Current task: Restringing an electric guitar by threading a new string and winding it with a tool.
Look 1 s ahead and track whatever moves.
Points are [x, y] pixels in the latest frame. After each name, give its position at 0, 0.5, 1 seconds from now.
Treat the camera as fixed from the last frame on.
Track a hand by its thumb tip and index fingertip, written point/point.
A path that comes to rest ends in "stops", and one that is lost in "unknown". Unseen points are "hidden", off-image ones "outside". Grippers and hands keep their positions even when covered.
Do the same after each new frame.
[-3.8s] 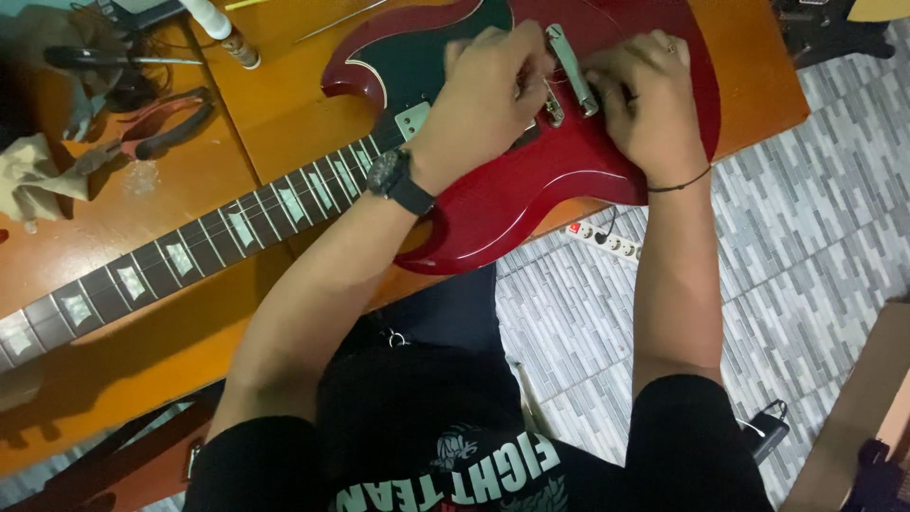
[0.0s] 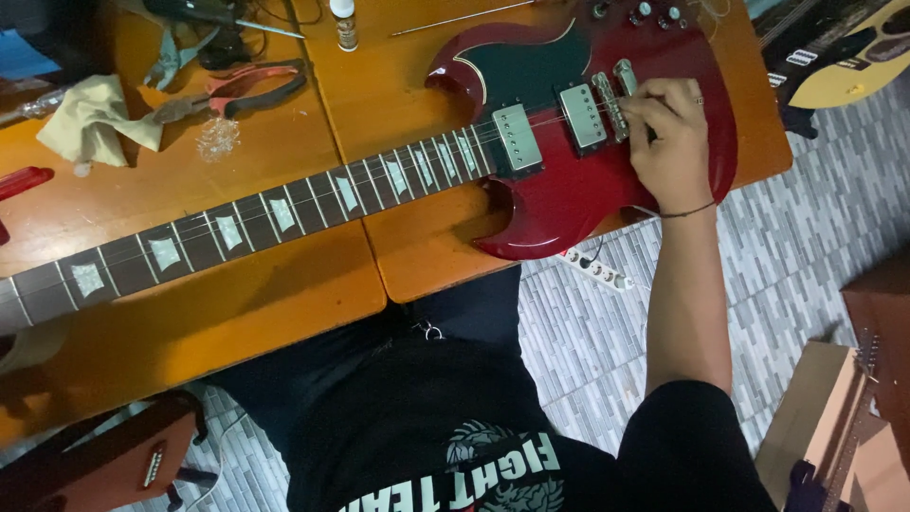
thin metal guitar string: [284, 222] [259, 231] [230, 236]
right hand: [630, 103]/[618, 105] [582, 150]/[564, 126] [438, 159]/[440, 168]

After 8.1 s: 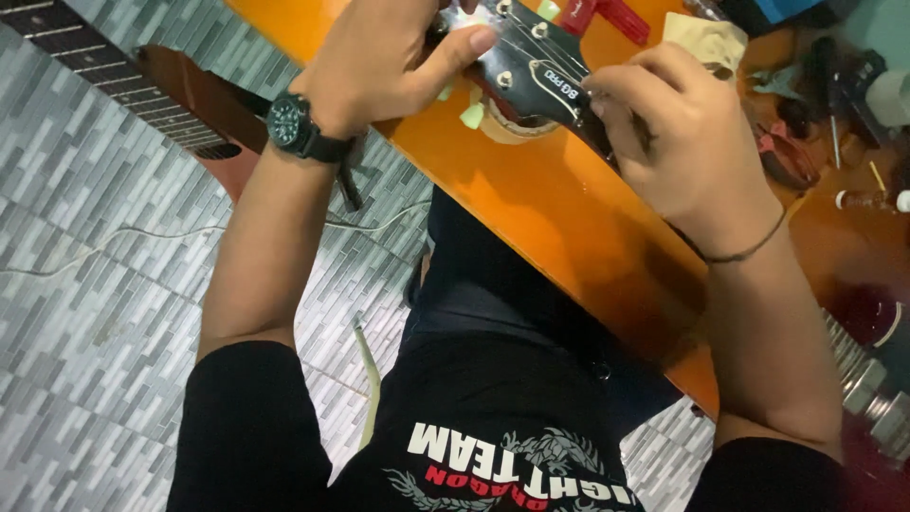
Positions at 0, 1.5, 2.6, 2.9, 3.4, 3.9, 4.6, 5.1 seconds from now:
red plastic string winder: [597, 10] [597, 10] [597, 10] [591, 10] [465, 22] [379, 106] [367, 81] [381, 60]
thin metal guitar string: [547, 67] [558, 74] [555, 72] [557, 69] hidden hidden outside outside
left hand: [477, 51]/[464, 18] outside [448, 7]/outside [428, 24]/[445, 26] [462, 118]/[426, 27] [380, 114]/[360, 99] [387, 84]/[374, 65] [390, 47]/[355, 36]
right hand: [603, 97]/[593, 83] [642, 129]/[617, 112] outside [601, 28]/outside [500, 65]/[491, 50] outside outside unknown

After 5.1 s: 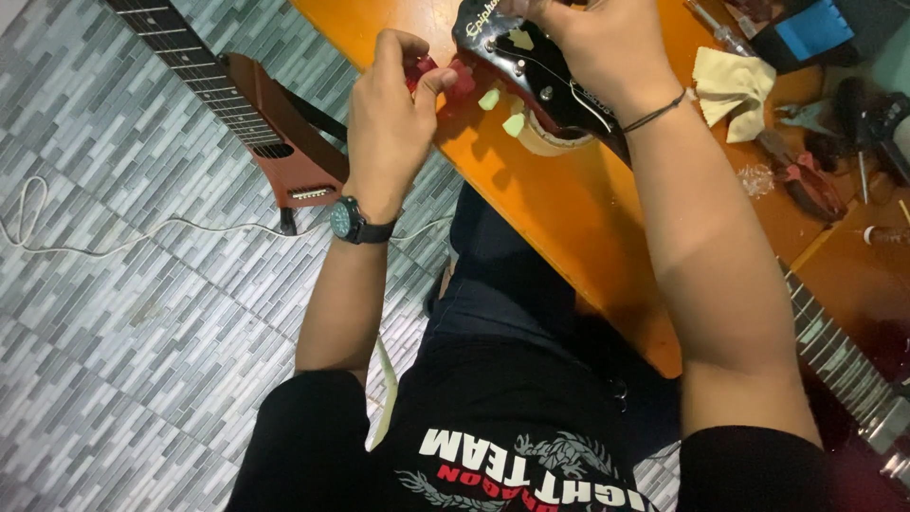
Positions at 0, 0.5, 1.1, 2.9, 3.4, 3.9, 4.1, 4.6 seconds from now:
red plastic string winder: [444, 75] [451, 80] [457, 79] [471, 56] [459, 87] [457, 78] [468, 91] [498, 74]
left hand: [450, 67]/[420, 56] [430, 83]/[424, 68] [433, 91]/[428, 85] [465, 72]/[456, 68] [445, 119]/[430, 124] [412, 54]/[384, 82] [424, 82]/[418, 80] [463, 89]/[455, 84]

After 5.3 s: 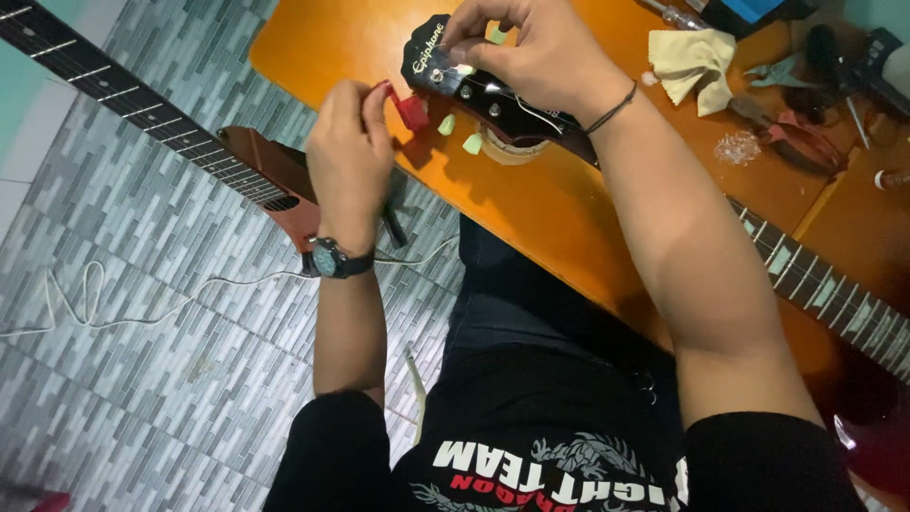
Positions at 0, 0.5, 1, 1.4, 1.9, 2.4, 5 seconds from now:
red plastic string winder: [404, 107] [407, 106] [418, 118] [415, 123] [401, 113] [422, 113] hidden
thin metal guitar string: [446, 58] [447, 58] [446, 57] [447, 59] [450, 65] [449, 68] [780, 279]
left hand: [385, 96]/[380, 115] [391, 98]/[388, 112] [425, 125]/[416, 133] [419, 147]/[410, 167] [376, 100]/[377, 114] [434, 119]/[415, 83] unknown
right hand: [451, 48]/[448, 48] [453, 54]/[447, 51] [454, 50]/[445, 49] [465, 55]/[449, 55] [469, 59]/[453, 60] [465, 71]/[450, 71] outside

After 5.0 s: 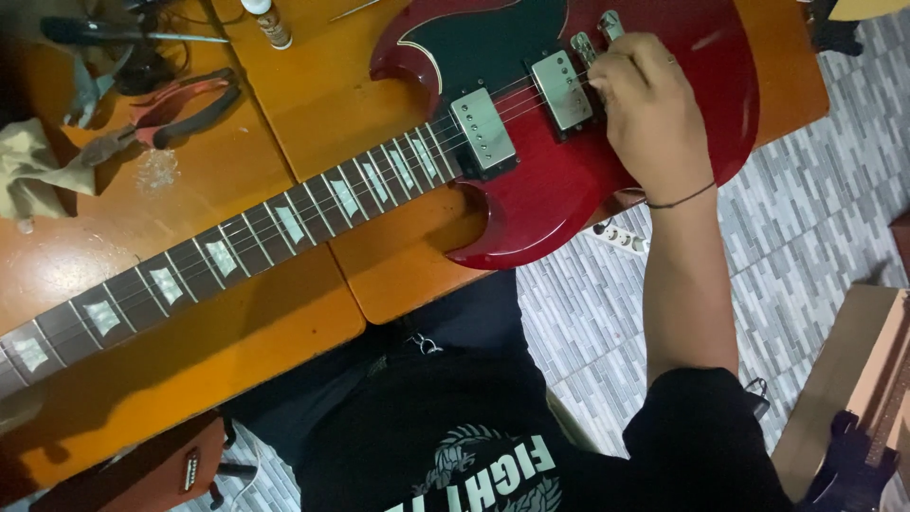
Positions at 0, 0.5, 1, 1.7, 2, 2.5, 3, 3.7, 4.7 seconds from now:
thin metal guitar string: [291, 233] [294, 231] [225, 266] outside outside outside outside outside outside
right hand: [608, 69]/[601, 73] [625, 104]/[609, 78] [362, 229]/[355, 200] outside outside outside outside outside outside

